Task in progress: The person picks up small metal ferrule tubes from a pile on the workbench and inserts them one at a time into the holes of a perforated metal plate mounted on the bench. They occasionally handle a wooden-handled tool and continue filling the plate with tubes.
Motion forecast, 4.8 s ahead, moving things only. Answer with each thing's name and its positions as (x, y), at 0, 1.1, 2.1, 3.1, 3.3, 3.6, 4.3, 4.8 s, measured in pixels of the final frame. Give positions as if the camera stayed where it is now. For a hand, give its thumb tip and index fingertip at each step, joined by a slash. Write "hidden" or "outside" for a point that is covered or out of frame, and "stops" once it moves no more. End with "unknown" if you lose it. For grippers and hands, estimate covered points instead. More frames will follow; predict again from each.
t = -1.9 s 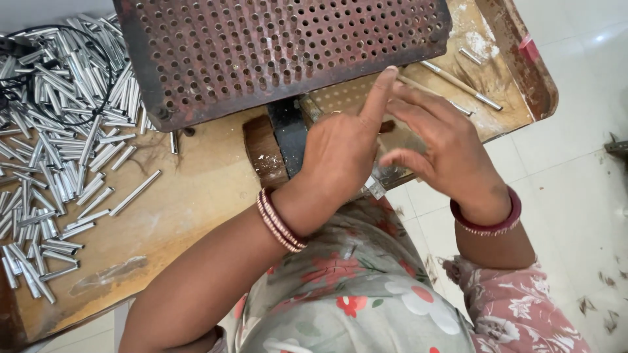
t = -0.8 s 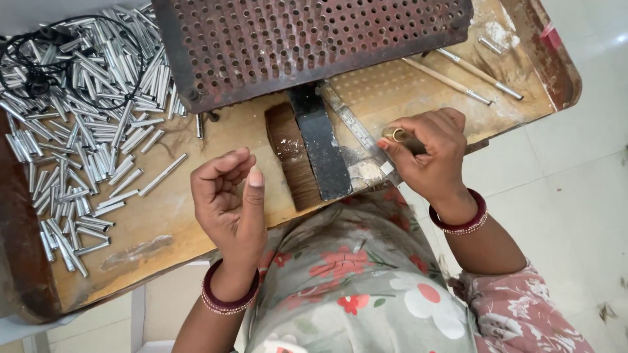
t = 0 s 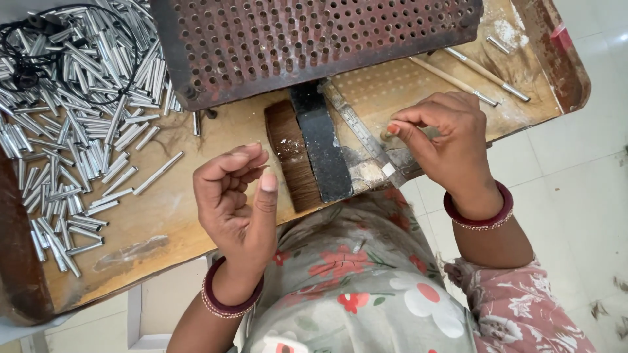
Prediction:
short brass tube: (389, 133) (381, 118) stops
tuft of brown bristles: hidden (378, 200) (372, 183) (367, 199) (365, 203) hidden hidden hidden
left hand: (268, 177)/(240, 160) (362, 199)/(360, 203) (258, 169)/(255, 150) (333, 209)/(332, 195) (330, 211)/(335, 198) (334, 211)/(334, 197) (339, 213)/(333, 202) (337, 216)/(335, 201)
right hand: (389, 128)/(399, 124) (401, 202)/(399, 189) (379, 181)/(387, 169) (375, 197)/(374, 193) (374, 202)/(373, 192) (359, 210)/(365, 194) (375, 277)/(363, 178) (359, 217)/(357, 201)

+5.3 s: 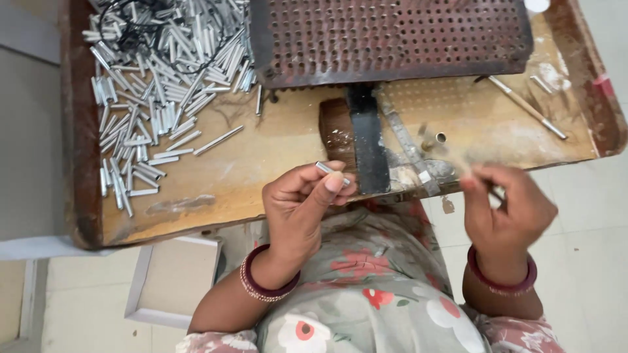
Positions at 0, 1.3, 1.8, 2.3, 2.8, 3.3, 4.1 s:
wooden-handled tool with metal tip: (471, 175) (514, 106) stops
silver metal ferrule: (332, 173) (395, 214) (389, 223) (389, 214) (449, 198) (435, 196) (473, 94)
tuft of brown bristles: hidden hidden hidden (383, 209) (442, 182) (428, 184) (457, 82)
left hand: (334, 181)/(336, 169) (383, 218)/(383, 202) (367, 206)/(371, 207) (389, 223)/(391, 210) (417, 245)/(411, 225) (410, 241)/(397, 220) (308, 200)/(311, 152)
right hand: (461, 172)/(477, 169) (398, 223)/(403, 206) (394, 232)/(403, 218) (391, 225)/(399, 218) (446, 208)/(456, 202) (445, 206)/(441, 198) (362, 206)/(368, 200)

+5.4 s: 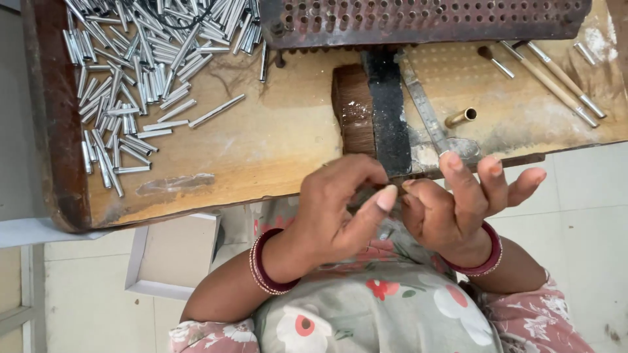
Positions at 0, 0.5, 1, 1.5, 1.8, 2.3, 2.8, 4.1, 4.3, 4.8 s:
short brass tube: (461, 118) (461, 118) (461, 118) (461, 118) (461, 118) (465, 114) (475, 113) (462, 114) stops
tuft of brown bristles: (400, 188) (431, 181) (474, 123) (475, 103) hidden hidden hidden (471, 171) (442, 171) (500, 155)
left hand: (386, 192)/(377, 176) (423, 184)/(419, 189) (457, 128)/(489, 62) (446, 129)/(484, 46) (392, 140)/(388, 80) (361, 173)/(348, 89) (350, 133)/(341, 126) (453, 163)/(446, 169) (442, 168)/(439, 173) (186, 86)/(190, 75)
right hand: (409, 193)/(423, 185) (433, 189)/(441, 183) (486, 110)/(484, 113) (463, 140)/(489, 88) (458, 147)/(520, 83) (446, 119)/(465, 113) (449, 118)/(474, 111) (480, 183)/(474, 155) (434, 182)/(443, 165) (513, 159)/(513, 149)

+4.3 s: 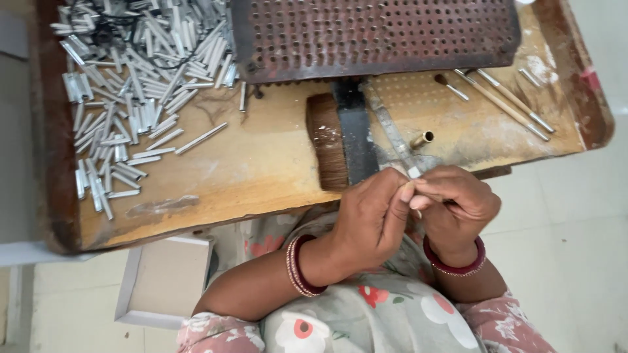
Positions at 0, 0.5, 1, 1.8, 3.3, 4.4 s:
silver metal ferrule: hidden hidden hidden hidden (397, 206) (386, 199)
tuft of brown bristles: (414, 189) (468, 173) (467, 165) (453, 182) (424, 211) hidden
left hand: (411, 186)/(410, 191) (184, 120)/(187, 110) (162, 105)/(165, 106) (303, 155)/(333, 127) (375, 206)/(383, 195) (384, 208)/(386, 193)
right hand: (409, 200)/(417, 184) (478, 177)/(481, 167) (472, 170)/(477, 161) (458, 185)/(457, 174) (410, 238)/(422, 189) (435, 183)/(440, 170)

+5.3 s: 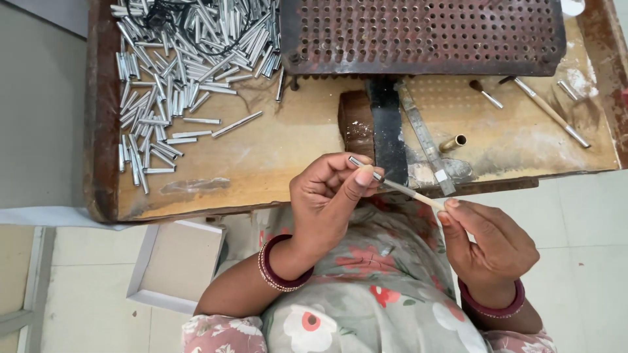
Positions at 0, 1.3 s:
wooden-handled tool with metal tip: (424, 199) (496, 136)
silver metal ferrule: (365, 169) (421, 226)
left hand: (360, 173)/(362, 163) (398, 206)/(402, 207)
right hand: (443, 208)/(455, 202) (419, 236)/(427, 218)

